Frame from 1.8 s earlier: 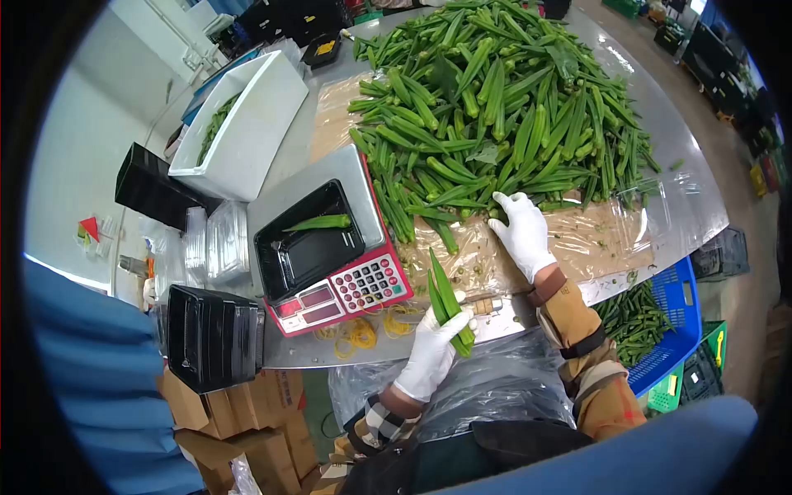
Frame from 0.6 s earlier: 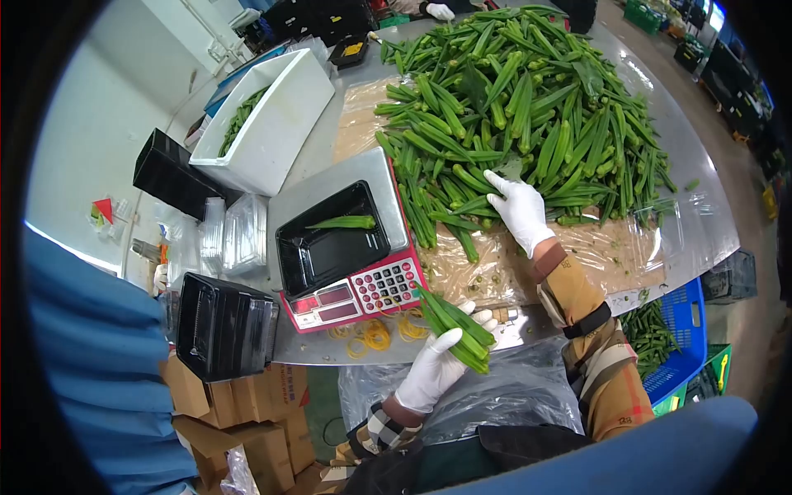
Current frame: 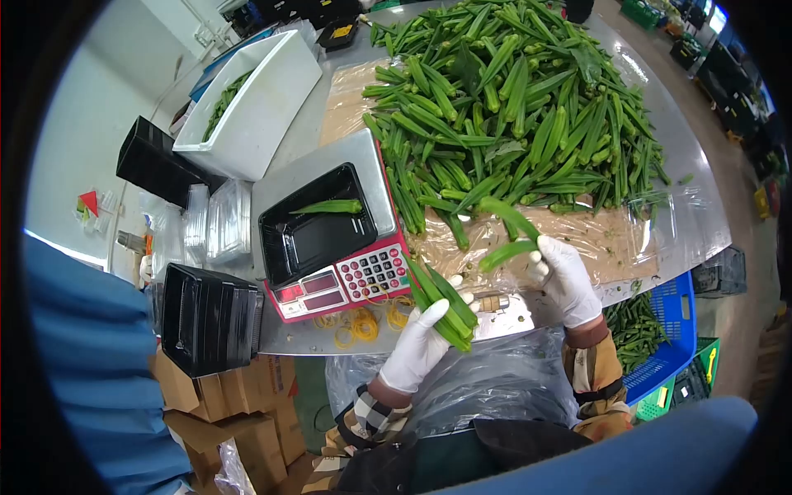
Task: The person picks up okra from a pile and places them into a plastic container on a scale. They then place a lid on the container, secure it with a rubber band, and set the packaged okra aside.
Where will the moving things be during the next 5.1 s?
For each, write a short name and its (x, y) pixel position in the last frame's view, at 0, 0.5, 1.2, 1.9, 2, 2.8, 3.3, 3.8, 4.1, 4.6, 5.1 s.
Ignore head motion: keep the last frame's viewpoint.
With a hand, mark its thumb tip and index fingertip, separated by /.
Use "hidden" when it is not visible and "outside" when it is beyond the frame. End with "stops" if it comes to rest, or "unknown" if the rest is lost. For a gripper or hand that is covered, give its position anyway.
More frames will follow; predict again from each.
bunch of okra pods: (443, 306) (447, 303) (439, 308) (507, 338) (493, 341) (472, 321) (453, 305) (455, 313) (459, 312) (459, 308) (454, 302)
curved okra pod: (511, 217) (480, 251) (525, 299) hidden hidden hidden hidden hidden hidden hidden hidden
okra pod: (507, 252) (480, 290) (460, 291) (527, 323) (511, 326) hidden hidden hidden hidden hidden hidden
okra pod: hidden hidden hidden hidden hidden hidden hidden (599, 147) (590, 198) (475, 270) (464, 280)
left hand: (446, 304)/(453, 281) (475, 314)/(470, 299) (457, 303)/(460, 285) (525, 359)/(531, 335) (513, 360)/(517, 341) (484, 323)/(495, 302) (459, 304)/(469, 274) (464, 314)/(473, 289) (467, 319)/(478, 293) (470, 311)/(480, 268) (460, 305)/(472, 278)
right hand: (542, 240)/(533, 243) (513, 267)/(501, 271) (559, 292)/(558, 308) (554, 268)/(553, 275) (564, 198)/(563, 200) (578, 210)/(578, 186) (579, 174)/(592, 161) (605, 180)/(601, 169) (600, 240)/(591, 225) (517, 299)/(511, 284) (532, 279)/(530, 258)

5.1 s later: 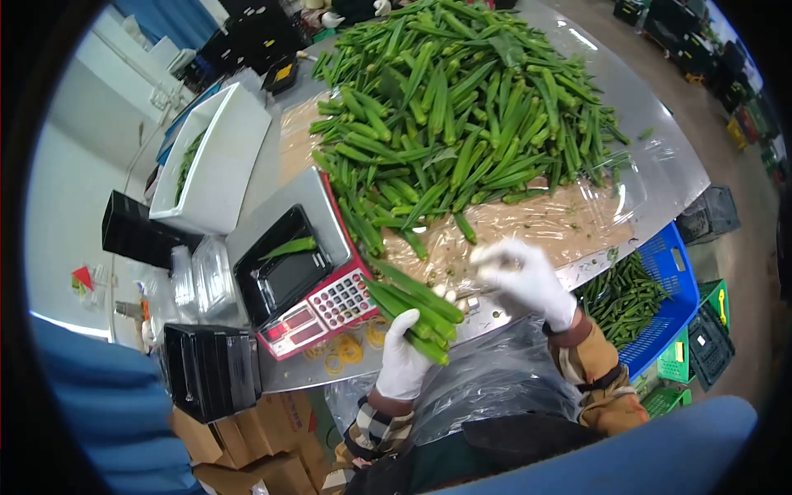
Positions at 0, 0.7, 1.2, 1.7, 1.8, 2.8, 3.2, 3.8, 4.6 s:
bunch of okra pods: (413, 313) (425, 318) (420, 324) (425, 326) (423, 324) (424, 328) (429, 324) (434, 326) (269, 275)
okra pod: (418, 291) (430, 300) (424, 308) (429, 309) (427, 309) hidden hidden hidden hidden
okra pod: hidden hidden hidden (553, 125) (549, 126) (438, 312) hidden hidden hidden
okra pod: hidden hidden hidden hidden hidden (515, 177) (539, 257) hidden hidden
left hand: (416, 315)/(428, 286) (427, 316)/(435, 293) (419, 318)/(428, 298) (425, 319)/(434, 301) (424, 321)/(433, 301) (411, 334)/(439, 301) (418, 326)/(439, 299) (424, 330)/(440, 302) (221, 277)/(251, 250)
right hand: (484, 276)/(479, 255) (557, 182)/(546, 178) (526, 169)/(529, 152) (555, 141)/(554, 135) (561, 159)/(550, 149) (537, 171)/(535, 161) (547, 200)/(538, 215) (455, 293)/(442, 272) (276, 271)/(262, 252)

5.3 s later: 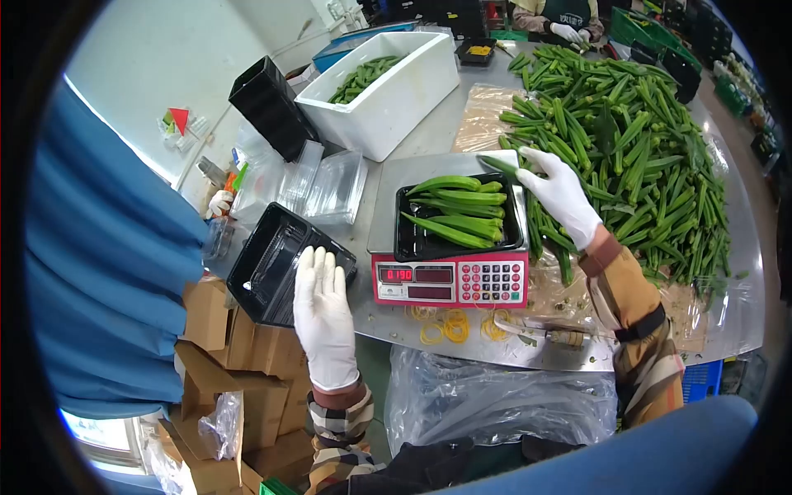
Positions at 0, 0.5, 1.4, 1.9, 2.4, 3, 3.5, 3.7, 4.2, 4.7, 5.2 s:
bunch of okra pods: (458, 210) (462, 210) (478, 215) (483, 219) (463, 216) stops
long curved okra pod: hidden hidden hidden hidden hidden (480, 199) (445, 213) stops
okra pod: hidden hidden hidden hidden hidden hidden hidden hidden (517, 203) (463, 195) (463, 195)
left hand: (305, 273)/(310, 249) (429, 191)/(428, 174) (471, 208)/(480, 204) (488, 208)/(491, 204) (465, 184)/(462, 179) (431, 202)/(427, 208) (402, 232)/(401, 239) (472, 291)/(465, 298) (516, 361)/(514, 358) (513, 372)/(510, 371) (520, 381)/(509, 385)
right hand: (520, 174)/(522, 154) (515, 171)/(500, 165) (525, 189)/(533, 175) (528, 191)/(534, 173) (544, 180)/(552, 162) (520, 169)/(512, 175) (580, 224)/(582, 221) (572, 231)/(568, 225) (550, 201)/(541, 182) (591, 227)/(583, 216) (598, 257)/(591, 252)

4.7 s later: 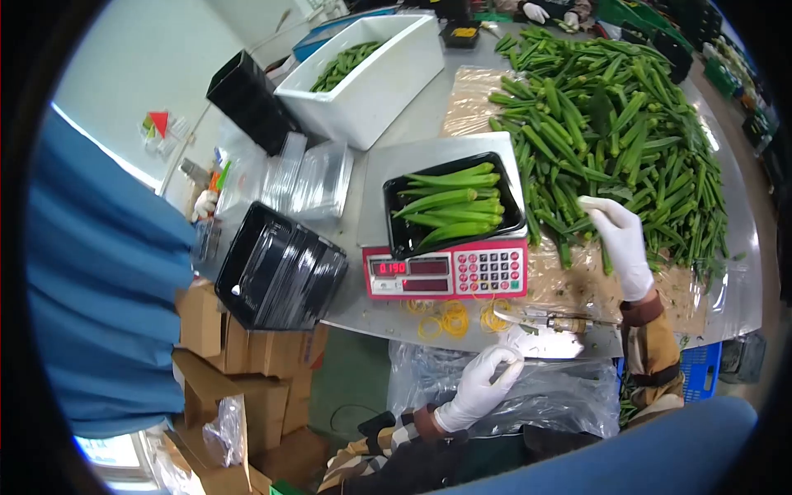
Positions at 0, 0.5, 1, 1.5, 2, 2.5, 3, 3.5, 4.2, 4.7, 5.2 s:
okra pod: hidden hidden hidden (629, 226) (619, 243) hidden hidden hidden hidden hidden hidden
okra pod: hidden hidden hidden hidden hidden hidden hidden (676, 216) (675, 246) hidden hidden
left hand: (518, 366)/(514, 365) (525, 374)/(514, 379) (523, 373)/(510, 381) (527, 374)/(514, 379) (524, 374)/(512, 378) (540, 374)/(530, 376) (531, 368)/(526, 371) (541, 372)/(537, 372) (543, 375)/(541, 374) (554, 373)/(551, 371) (550, 370)/(547, 370)
right hand: (593, 213)/(584, 201) (599, 242)/(592, 237) (599, 228)/(595, 207) (635, 212)/(611, 206) (629, 233)/(603, 231) (688, 243)/(676, 235) (678, 205)/(675, 203) (688, 217)/(678, 210) (682, 238)/(668, 235) (722, 280)/(717, 275) (704, 247)/(701, 245)

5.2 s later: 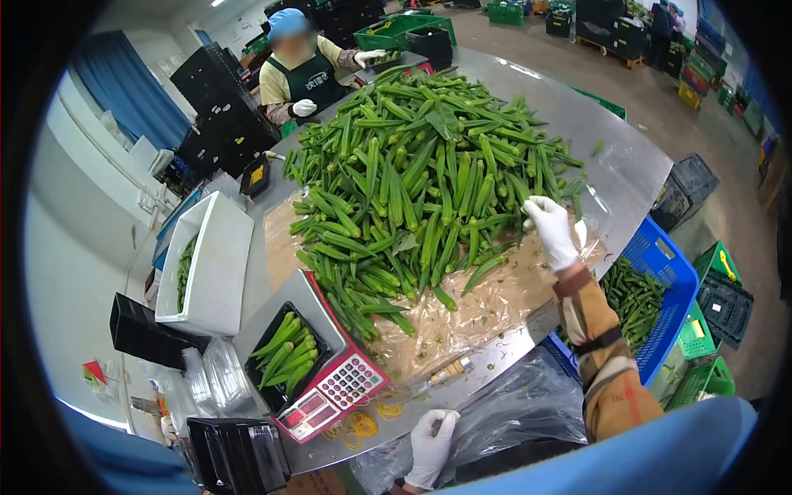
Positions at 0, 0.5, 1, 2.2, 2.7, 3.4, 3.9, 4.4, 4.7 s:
okra pod: (522, 194) (504, 227) (302, 343) (253, 359) hidden hidden hidden hidden hidden
left hand: (453, 417)/(453, 418) (457, 417)/(457, 418) (452, 421)/(449, 422) (256, 419)/(242, 411) (261, 382)/(242, 369) (219, 361)/(215, 361) (229, 364)/(231, 368) stops
right hand: (526, 203)/(525, 201) (532, 245)/(504, 248) (338, 347)/(326, 335) (279, 354)/(255, 340) (279, 377)/(263, 361) (324, 323)/(313, 316) (402, 319)/(398, 314) (399, 324)/(393, 319) (401, 326)/(396, 320)

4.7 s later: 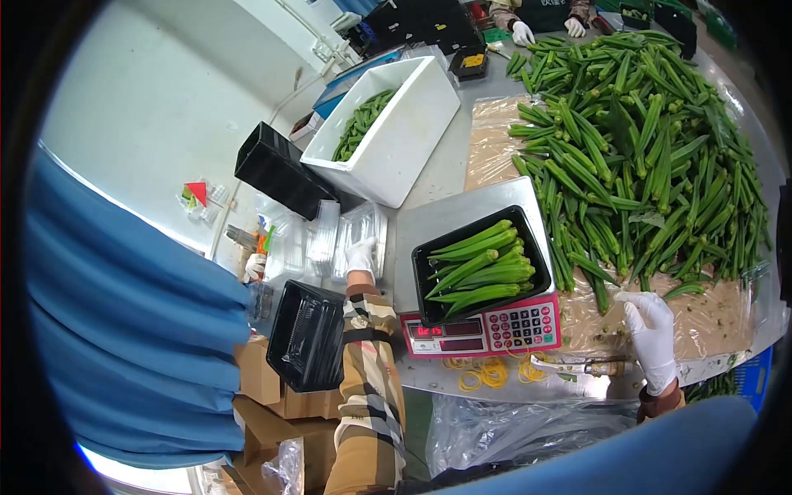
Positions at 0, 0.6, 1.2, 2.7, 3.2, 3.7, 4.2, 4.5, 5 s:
clear plastic lid: (361, 240) (360, 240) (361, 241) (332, 198) (530, 304) (529, 364) (458, 264) (471, 262) (476, 258)
left hand: (376, 239)/(375, 241) (374, 235)/(375, 237) (375, 237)/(375, 239) (317, 198)/(317, 207) (476, 344)/(466, 361) (475, 391)/(449, 341) (401, 271)/(375, 236) (422, 266)/(405, 238) (430, 258)/(412, 232)
right hand: (627, 308)/(624, 298) (629, 310)/(626, 300) (617, 313)/(614, 304) (624, 328)/(620, 318) (628, 359)/(642, 302) (607, 347)/(609, 303) (517, 228)/(513, 190) (517, 234)/(515, 202) (525, 234)/(518, 194)

